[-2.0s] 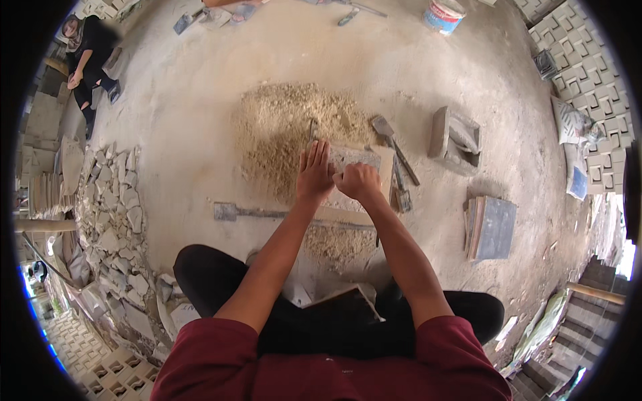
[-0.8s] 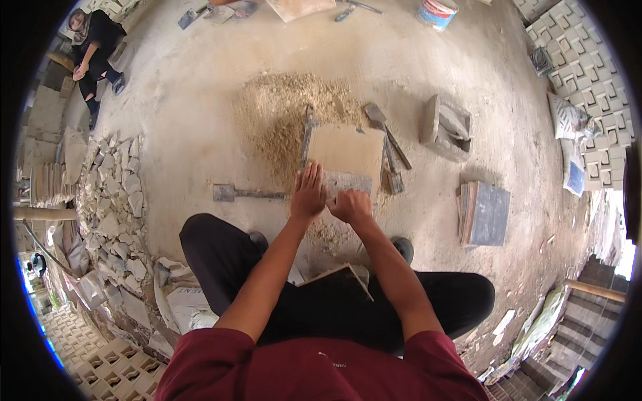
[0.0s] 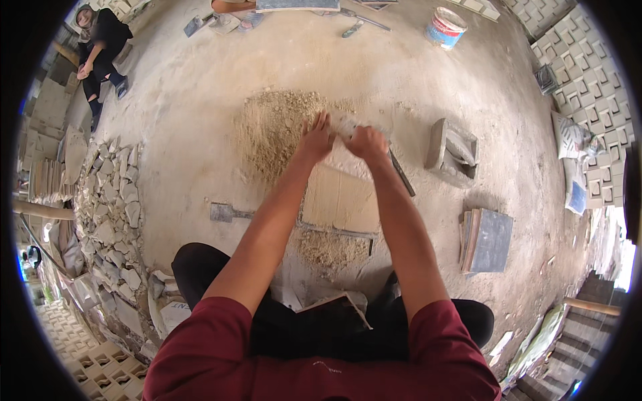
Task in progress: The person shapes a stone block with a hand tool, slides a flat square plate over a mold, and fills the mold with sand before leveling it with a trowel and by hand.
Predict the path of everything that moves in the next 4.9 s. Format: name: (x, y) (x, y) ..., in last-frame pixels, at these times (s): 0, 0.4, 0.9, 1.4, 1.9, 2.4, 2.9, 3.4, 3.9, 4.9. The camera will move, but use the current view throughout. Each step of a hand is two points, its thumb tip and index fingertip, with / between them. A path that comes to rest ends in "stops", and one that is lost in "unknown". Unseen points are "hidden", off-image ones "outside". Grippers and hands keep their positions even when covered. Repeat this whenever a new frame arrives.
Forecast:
rectangular hand float with handle: (351, 145) (368, 211) (374, 154) (349, 206) (367, 162) (374, 217) (378, 153) (355, 214) (351, 165) (392, 183)
left hand: (341, 131)/(335, 112) (349, 197)/(343, 173) (360, 133)/(353, 111) (339, 191)/(335, 169) (350, 143)/(347, 123) (351, 204)/(345, 182) (360, 133)/(352, 113) (333, 200)/(329, 178) (330, 149)/(325, 128) unknown
right hand: (351, 137)/(365, 142) (360, 218)/(370, 225) (369, 149)/(379, 156) (340, 202)/(350, 212) (365, 151)/(380, 159) (368, 218)/(376, 226) (367, 142)/(380, 153) (345, 214)/(355, 224) (341, 158)/(354, 167) (384, 176)/(391, 183)

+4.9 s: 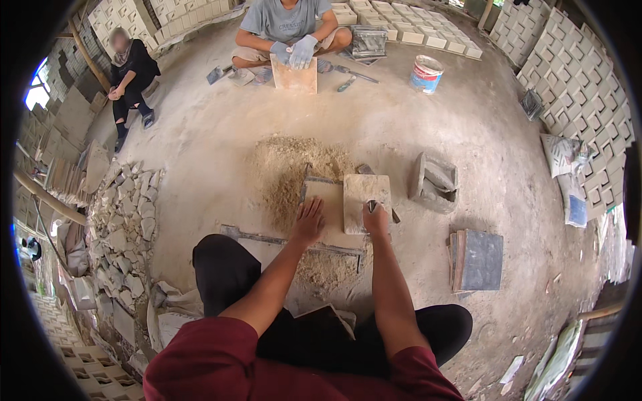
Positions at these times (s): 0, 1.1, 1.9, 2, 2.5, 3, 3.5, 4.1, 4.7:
rectangular hand float with handle: (367, 204) (340, 211) (396, 222) (406, 226) (425, 229) (425, 237) stops
dark flat square plate: (483, 261) (483, 261) (483, 261) (483, 261) (483, 261) (483, 261) (480, 250) (431, 177) (336, 221)
right hand: (363, 202)/(371, 209) (332, 218)/(346, 215) (388, 221)/(399, 223) (399, 223)/(409, 226) (422, 234)/(428, 234) (481, 251)/(489, 251) (491, 260)/(496, 274) (467, 182)/(462, 190) (364, 219)/(374, 226)

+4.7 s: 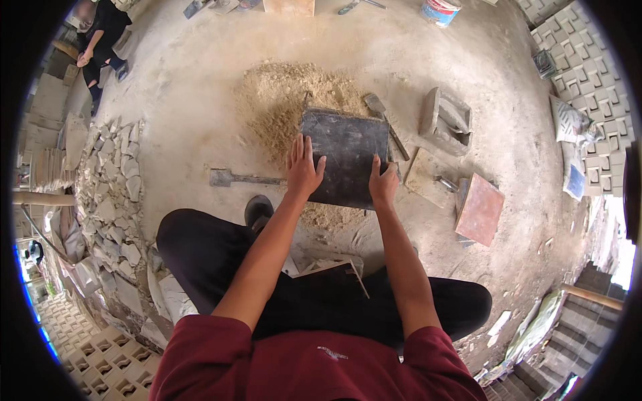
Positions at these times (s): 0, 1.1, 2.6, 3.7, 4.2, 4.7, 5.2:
dark flat square plate: (343, 158) (355, 143) (330, 223) (329, 229) (330, 228) (331, 207) (336, 154)
left hand: (323, 158)/(307, 136) (304, 111)/(300, 110) (302, 189)/(290, 174) (301, 195)/(286, 178) (302, 193)/(287, 176) (305, 172)/(290, 155) (309, 115)/(297, 103)
right hand: (374, 157)/(384, 164) (402, 145)/(400, 160) (374, 200)/(380, 203) (368, 205)/(378, 201) (368, 204)/(378, 200) (372, 186)/(381, 184) (372, 133)/(383, 131)

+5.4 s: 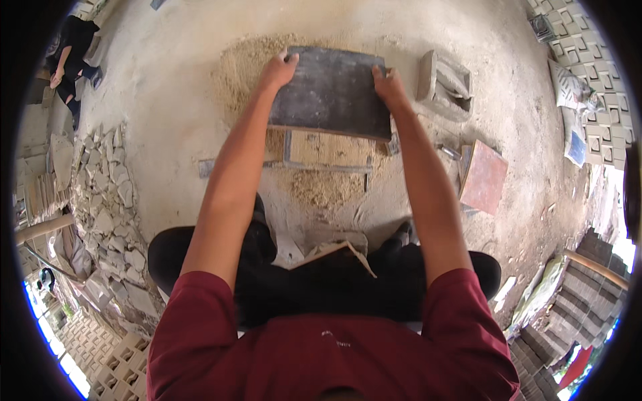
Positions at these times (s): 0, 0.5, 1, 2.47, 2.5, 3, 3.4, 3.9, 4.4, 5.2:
dark flat square plate: (332, 92) (332, 200) (328, 196) (330, 203) (329, 203) (330, 153) (333, 99) (328, 200) (331, 169) (394, 84)
left hand: (300, 54)/(284, 50) (297, 164)/(284, 149) (294, 160)/(281, 144) (296, 169)/(281, 154) (296, 169)/(281, 155) (299, 113)/(285, 101) (294, 61)/(281, 57) (293, 163)/(282, 148) (293, 134)/(282, 120) (354, 41)/(345, 46)
right hand: (374, 67)/(386, 74) (371, 169)/(379, 180) (369, 165)/(375, 174) (368, 175)/(373, 188) (368, 175)/(373, 189) (370, 123)/(374, 139) (376, 68)/(382, 88) (368, 171)/(373, 186) (369, 141)/(375, 152) (440, 63)/(449, 85)

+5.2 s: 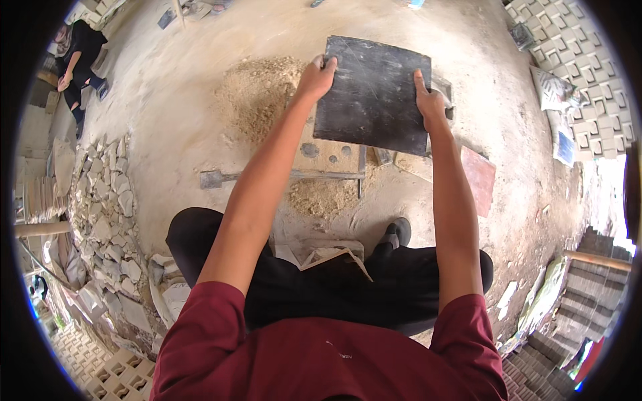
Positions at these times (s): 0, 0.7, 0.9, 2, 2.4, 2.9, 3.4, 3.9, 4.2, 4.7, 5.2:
dark flat square plate: (374, 94) (409, 182) (406, 184) (395, 181) stops
square-bladed metal trowel: (167, 18) (167, 18) (167, 18) (167, 18) (167, 18) (167, 18) (167, 18) (167, 18) (167, 18) (167, 18) (298, 60)
left hand: (337, 58)/(330, 64) (358, 164)/(354, 138) (362, 162)/(360, 136) (278, 133)/(274, 135) (302, 109)/(287, 97) (303, 109)/(292, 98) (282, 111)/(271, 113) (286, 110)/(268, 112) (282, 110)/(263, 112) unknown
right hand: (415, 72)/(426, 93) (439, 156)/(441, 174) (435, 164)/(437, 181) (308, 160)/(319, 133) (363, 125)/(382, 113) (348, 121)/(367, 108) (311, 93)/(318, 93) (307, 75)/(315, 80) (309, 84)/(316, 89) (286, 24)/(271, 19) (297, 28)/(299, 25)

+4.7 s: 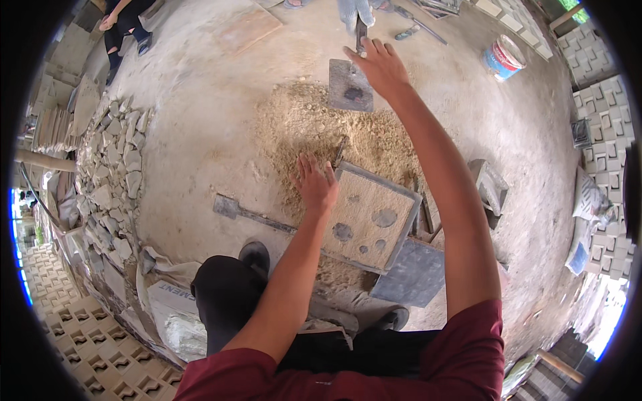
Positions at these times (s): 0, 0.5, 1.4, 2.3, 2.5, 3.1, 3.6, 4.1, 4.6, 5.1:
square-bladed metal trowel: (351, 85) (364, 105) (348, 215) (406, 187) (366, 202) (385, 219) (395, 197) (415, 165) (406, 144) (419, 149)
right hand: (369, 62)/(353, 48) (382, 76)/(386, 73) (360, 250)/(359, 242) (420, 218)/(419, 215) (390, 231)/(391, 230) (402, 250)/(399, 242) (410, 226)/(410, 224) (432, 193)/(436, 195) (417, 160)/(418, 164) (429, 168)/(429, 168)

